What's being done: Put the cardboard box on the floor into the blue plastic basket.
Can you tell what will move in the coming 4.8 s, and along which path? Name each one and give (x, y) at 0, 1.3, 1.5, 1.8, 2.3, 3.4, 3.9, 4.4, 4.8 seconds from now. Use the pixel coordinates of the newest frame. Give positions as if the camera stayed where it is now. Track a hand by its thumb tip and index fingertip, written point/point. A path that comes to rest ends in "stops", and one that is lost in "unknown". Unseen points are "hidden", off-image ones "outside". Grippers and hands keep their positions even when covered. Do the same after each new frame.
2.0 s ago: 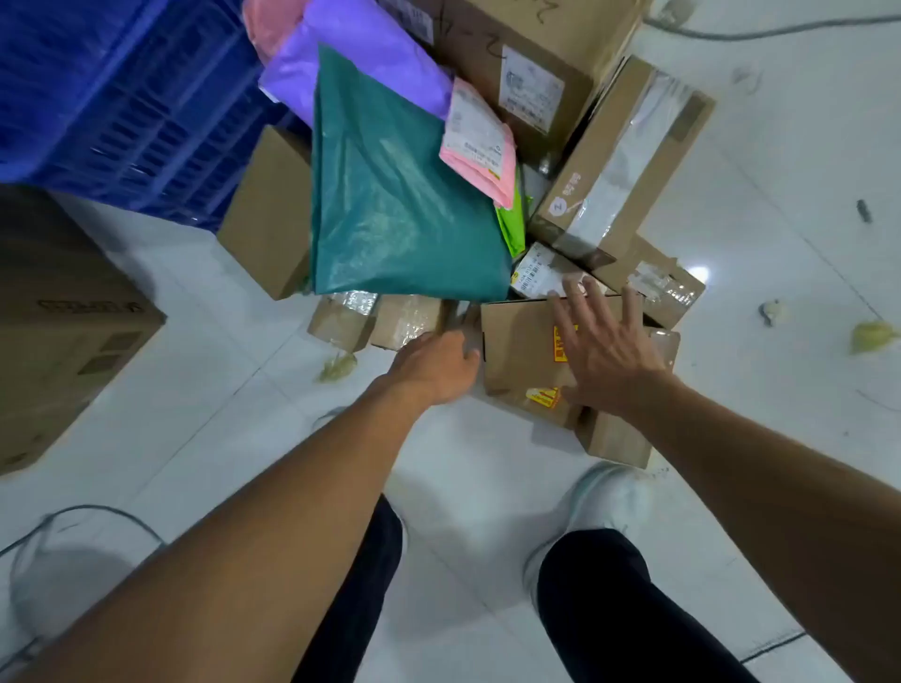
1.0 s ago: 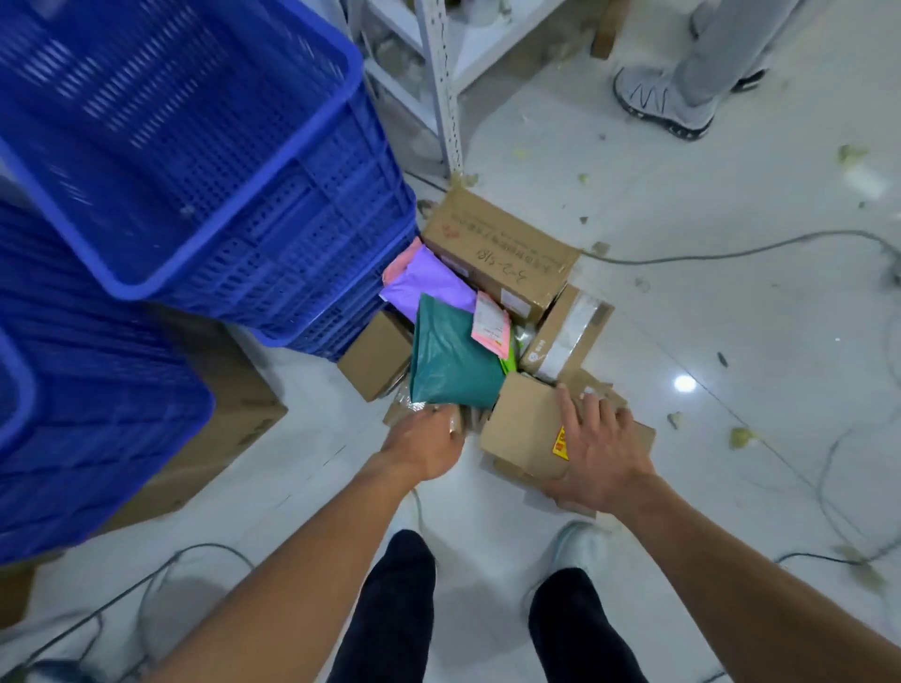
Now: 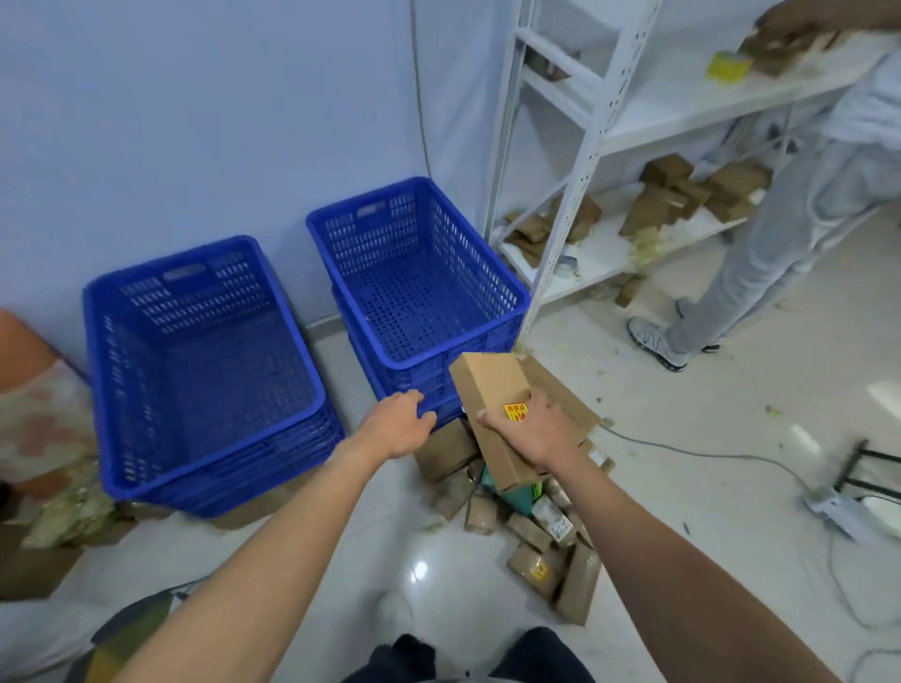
flat cardboard box with barcode label and yellow sticker: (498, 415) (425, 266) (425, 277) (423, 310) (425, 332) (422, 361) (422, 355) (421, 366) (429, 376)
left hand: (433, 410)/(420, 392) (387, 272)/(384, 292) (381, 272)/(379, 287) (393, 297)/(389, 309) (389, 295)/(381, 305) (386, 297)/(376, 307) stops
right hand: (477, 410)/(527, 397) (422, 246)/(419, 269) (418, 256)/(419, 286) (416, 291)/(418, 317) (433, 312)/(425, 333) (426, 350)/(430, 354) (426, 355)/(433, 357) (424, 349)/(428, 337) (414, 372)/(417, 362)

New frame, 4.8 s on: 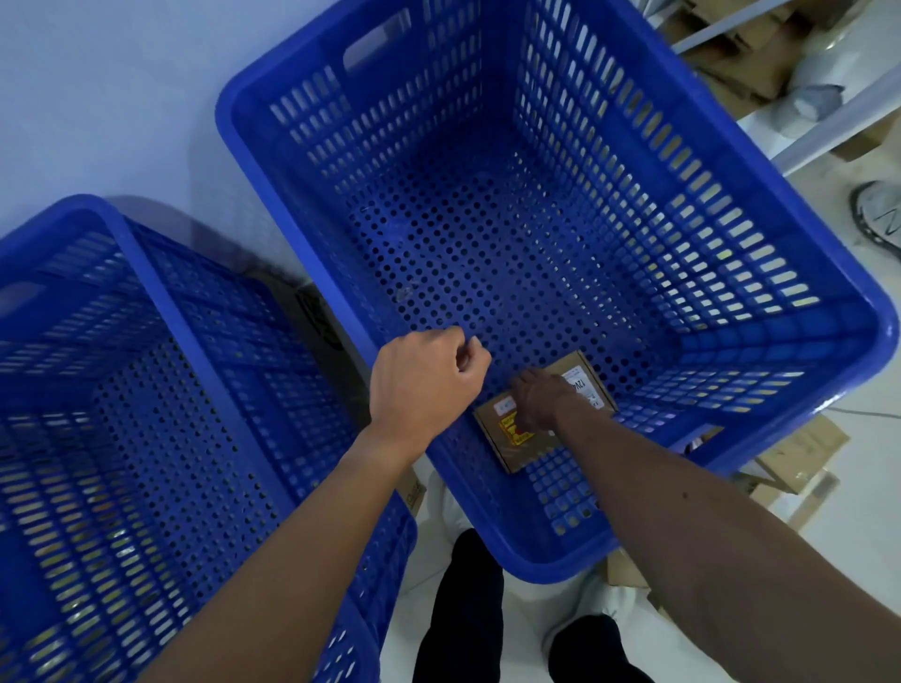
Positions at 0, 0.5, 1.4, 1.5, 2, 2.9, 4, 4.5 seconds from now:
oblong cardboard box with yellow stickers and scribbled label: (766, 648) (766, 648) (766, 648) (766, 648) (766, 648) (781, 650) outside hidden
left hand: (471, 340)/(451, 376) (496, 374)/(478, 356) outside outside outside outside/(687, 675) outside outside
right hand: (520, 418)/(517, 383) (589, 413)/(575, 335) outside outside outside (755, 665)/(810, 657) outside unknown

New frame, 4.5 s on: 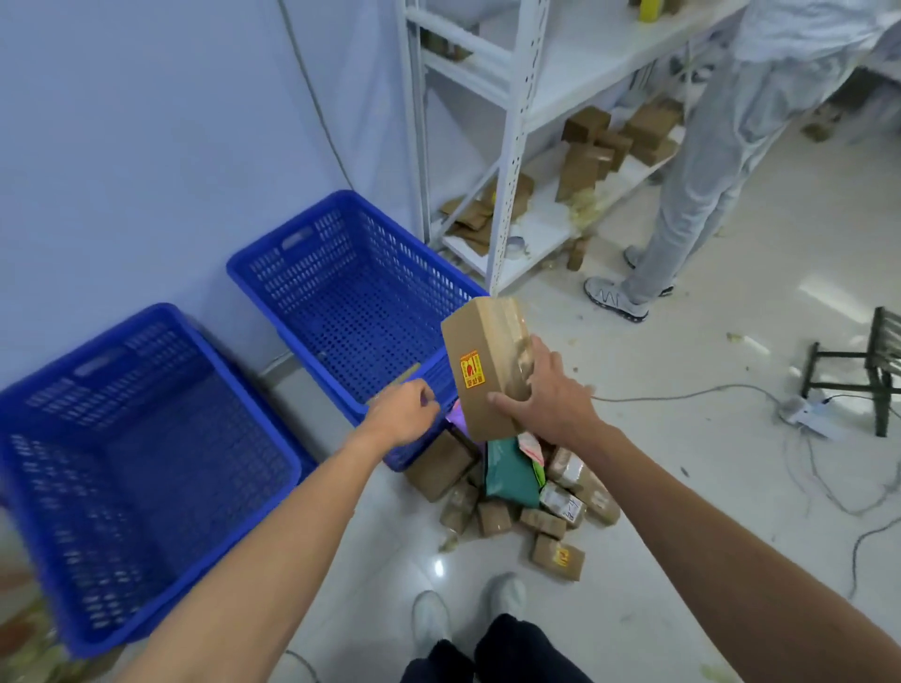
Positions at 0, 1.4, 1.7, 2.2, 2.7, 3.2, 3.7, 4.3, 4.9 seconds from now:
oblong cardboard box with yellow stickers and scribbled label: (487, 366) (357, 345) (357, 342) (370, 366) stops
left hand: (431, 402)/(430, 407) (326, 349)/(326, 351) (334, 348)/(328, 355) (328, 347)/(323, 359) (328, 348)/(322, 360) (328, 347)/(322, 361) (328, 351)/(323, 364) (372, 346)/(366, 352) (526, 417)/(517, 420)
right hand: (489, 394)/(527, 337) (372, 361)/(368, 329) (379, 353)/(362, 329) (395, 372)/(371, 357) (389, 368)/(383, 343) (368, 367)/(358, 346) (372, 375)/(365, 352) (432, 332)/(438, 308) (627, 459)/(628, 434)

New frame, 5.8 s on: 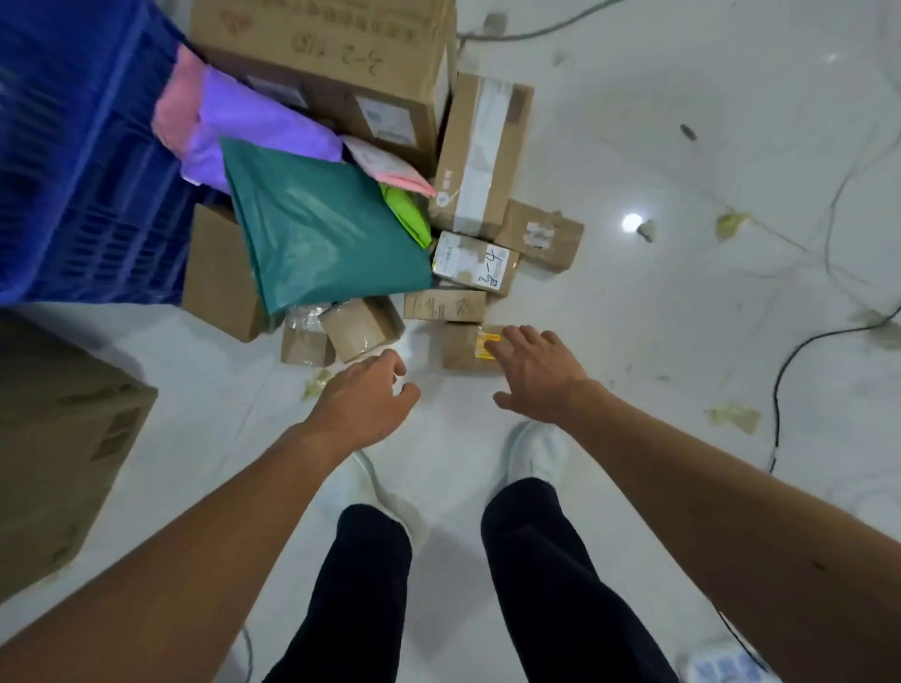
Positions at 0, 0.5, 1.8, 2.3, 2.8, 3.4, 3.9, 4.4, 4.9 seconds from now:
small taped cardboard box with yellow sticker: (477, 348) (472, 349) hidden hidden hidden outside outside outside outside
left hand: (412, 378)/(403, 365) (426, 386)/(421, 380) unknown
right hand: (493, 392)/(491, 337) (472, 382)/(479, 328) unknown

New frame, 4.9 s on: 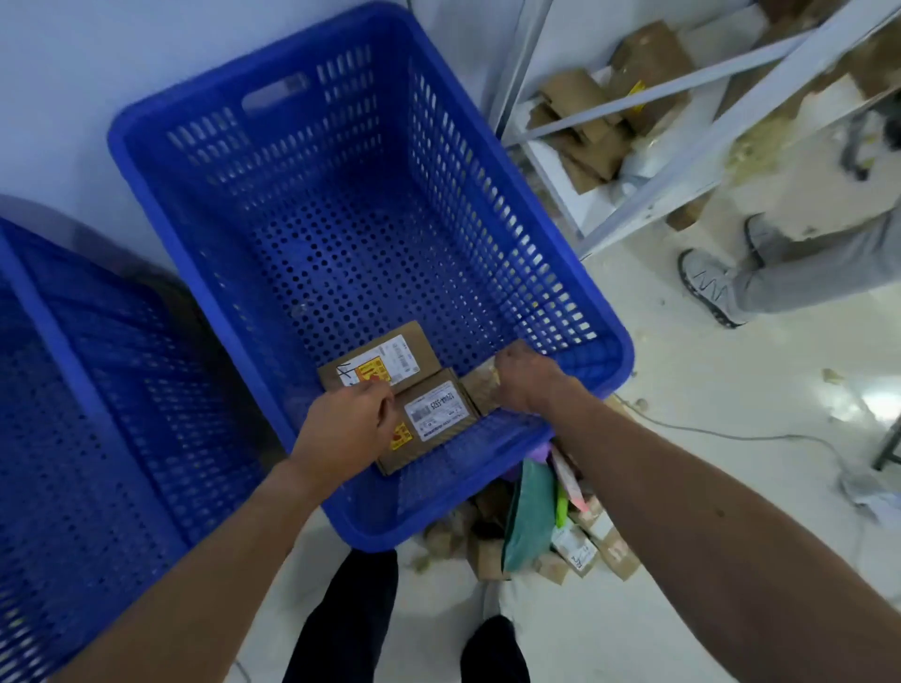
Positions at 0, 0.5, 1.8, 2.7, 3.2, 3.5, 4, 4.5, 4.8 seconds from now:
small plain cube-shaped cardboard box: (487, 558) (487, 558) (487, 558) (485, 588) outside outside outside outside outside
left hand: (387, 400)/(382, 414) (479, 557)/(457, 559) outside (409, 641)/(409, 649) outside outside outside outside outside
right hand: (499, 385)/(506, 365) (646, 523)/(649, 472) (511, 679)/(530, 638) (470, 584)/(510, 552) outside/(573, 653) outside outside outside outside

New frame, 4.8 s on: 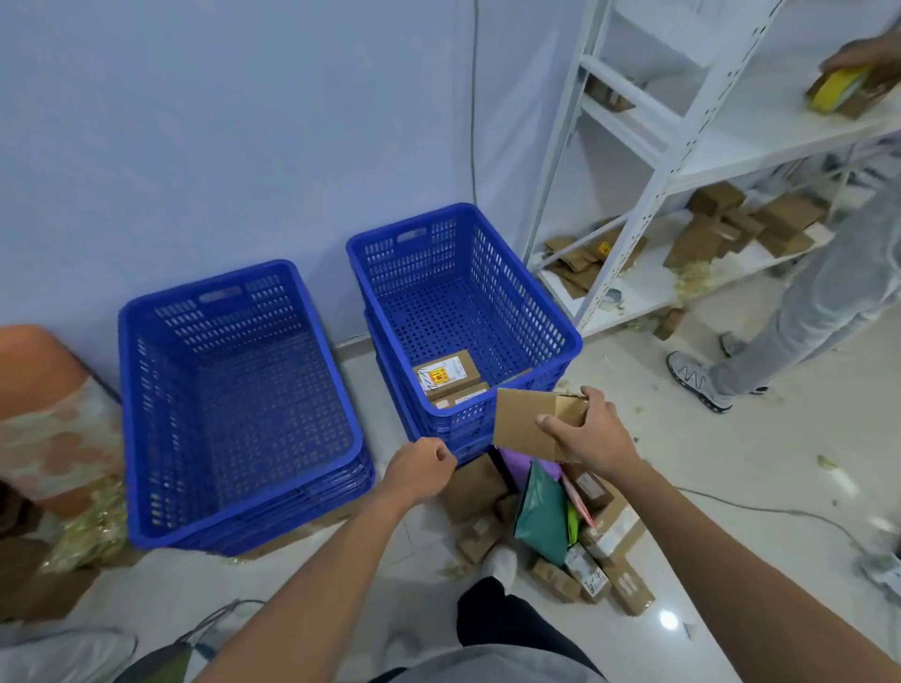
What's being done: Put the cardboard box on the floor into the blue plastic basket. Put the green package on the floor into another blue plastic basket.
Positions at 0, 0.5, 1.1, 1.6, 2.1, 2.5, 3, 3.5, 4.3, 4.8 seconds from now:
small plain cube-shaped cardboard box: (538, 424) (510, 335) (438, 317) (417, 346) (412, 352) (412, 350) (420, 349) stops
left hand: (445, 456)/(442, 476) (428, 369)/(428, 382) (409, 337)/(410, 342) (407, 334)/(405, 338) (415, 341)/(407, 339) (419, 345)/(406, 343) (426, 340)/(409, 343) (431, 393)/(423, 393) (432, 561)/(432, 566) (496, 580)/(490, 588)
right hand: (539, 414)/(581, 388) (506, 330)/(546, 306) (434, 310)/(462, 298) (419, 336)/(435, 329) (426, 344)/(420, 327) (425, 346)/(416, 329) (459, 329)/(468, 302) (502, 380)/(507, 368) (557, 606)/(567, 590) (587, 621)/(593, 625)

